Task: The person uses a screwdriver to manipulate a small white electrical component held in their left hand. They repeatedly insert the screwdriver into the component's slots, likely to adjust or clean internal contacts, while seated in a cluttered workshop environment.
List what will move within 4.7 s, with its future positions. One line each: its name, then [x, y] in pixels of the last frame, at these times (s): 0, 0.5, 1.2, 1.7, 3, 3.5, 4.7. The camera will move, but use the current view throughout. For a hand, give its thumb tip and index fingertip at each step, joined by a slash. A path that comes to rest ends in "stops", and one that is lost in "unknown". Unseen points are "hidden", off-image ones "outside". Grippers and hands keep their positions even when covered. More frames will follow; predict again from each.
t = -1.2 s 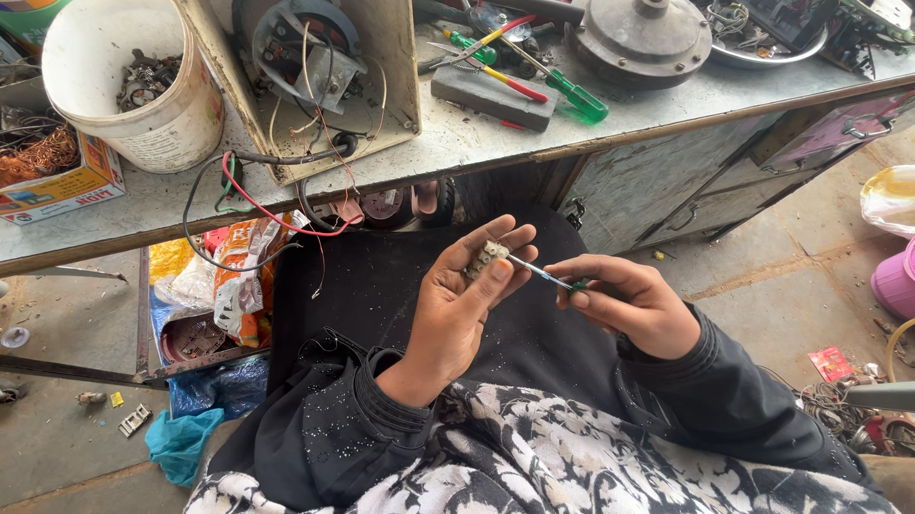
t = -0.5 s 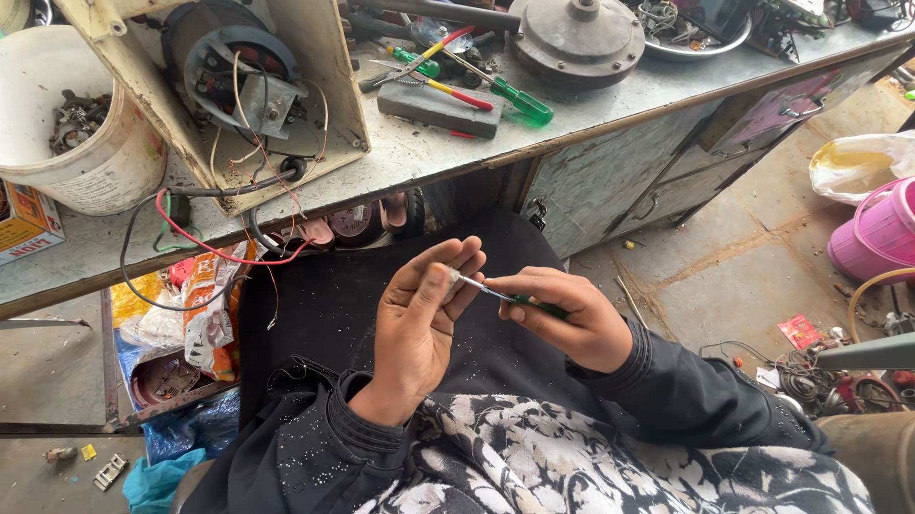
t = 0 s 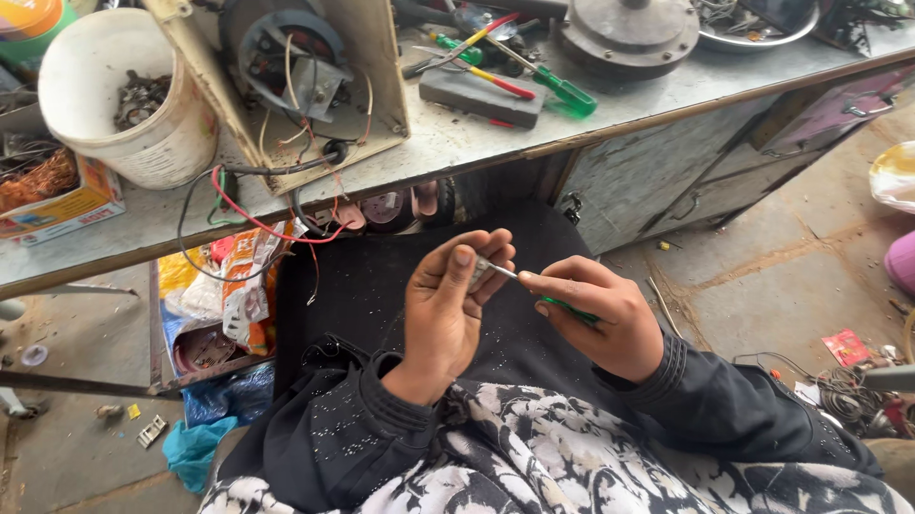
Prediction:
small white electrical switch component: [479, 270] [476, 252] [468, 261] [467, 258] [477, 269] [474, 265] [503, 255]
green-handled screwdriver: [548, 298] [556, 288] [553, 292] [549, 290] [548, 286] [584, 274] [573, 265]
left hand: [460, 252]/[483, 237] [465, 252]/[481, 224] [485, 262]/[487, 219] [483, 259]/[484, 215] [495, 268]/[484, 210] [501, 264]/[491, 211] [482, 248]/[493, 226]
right hand: [543, 309]/[520, 276] [557, 305]/[531, 275] [569, 294]/[537, 275] [557, 303]/[532, 270] [551, 306]/[534, 277] [580, 290]/[563, 259] [576, 286]/[549, 259]

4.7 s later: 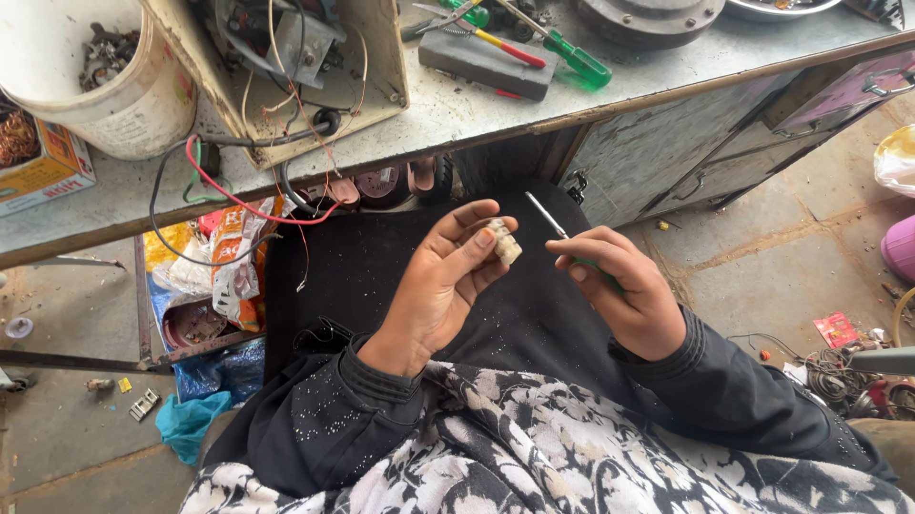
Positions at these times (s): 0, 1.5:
small white electrical switch component: [503, 241] [448, 39]
green-handled screwdriver: [576, 253] [589, 38]
left hand: [481, 233]/[493, 209] [454, 45]/[456, 21]
right hand: [579, 274]/[552, 246] [565, 49]/[553, 39]

